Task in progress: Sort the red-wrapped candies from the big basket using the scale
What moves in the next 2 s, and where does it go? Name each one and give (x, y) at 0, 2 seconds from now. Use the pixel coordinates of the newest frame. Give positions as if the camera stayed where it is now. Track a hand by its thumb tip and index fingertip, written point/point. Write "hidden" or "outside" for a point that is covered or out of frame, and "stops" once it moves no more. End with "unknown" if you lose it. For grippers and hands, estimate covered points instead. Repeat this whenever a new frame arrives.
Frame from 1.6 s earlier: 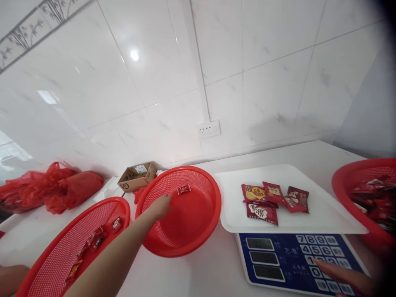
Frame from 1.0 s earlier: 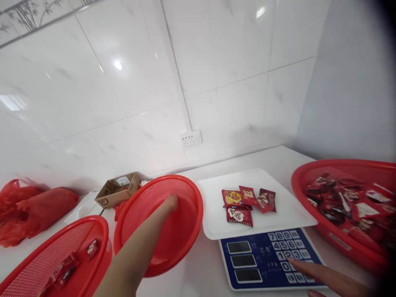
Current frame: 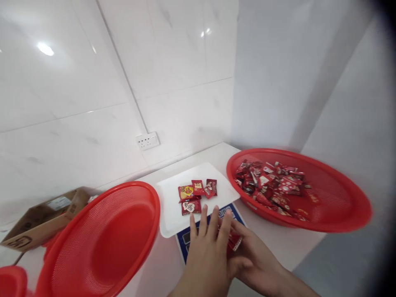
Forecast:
left hand: (239, 255)/(230, 213) (143, 283)/(146, 257)
right hand: (220, 215)/(209, 217) (130, 207)/(135, 187)

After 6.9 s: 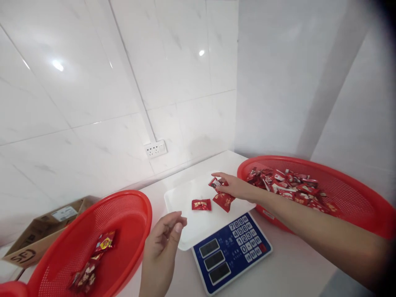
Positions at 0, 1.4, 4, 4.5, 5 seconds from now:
red packet with round patterns: (223, 200) (223, 196) (218, 207) stops
maroon and white candy packet: (217, 182) hidden (220, 194) stops
left hand: (178, 223)/(178, 214) (182, 226)/(181, 218) (190, 226)/(186, 216) (191, 226)/(188, 216) (195, 227)/(195, 217)

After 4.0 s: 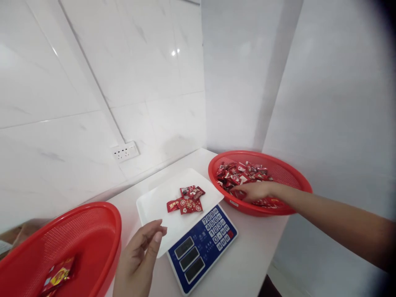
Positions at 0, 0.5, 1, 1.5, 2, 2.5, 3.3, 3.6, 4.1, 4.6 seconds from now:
dark red packet with white lettering: hidden hidden (229, 184) (186, 238) (176, 227) (183, 235) (158, 217) (159, 219) (163, 219) (167, 219)
bright red candy packet: hidden hidden (240, 193) (210, 243) (208, 237) (218, 254) (219, 225) (230, 212) hidden hidden
left hand: (160, 232)/(157, 222) (161, 233)/(159, 221) (165, 233)/(166, 221) (183, 228)/(188, 223) (179, 229)/(167, 210) (187, 237)/(189, 221) (157, 221)/(153, 213) (159, 223)/(154, 216) (163, 223)/(156, 219) (167, 223)/(160, 217)

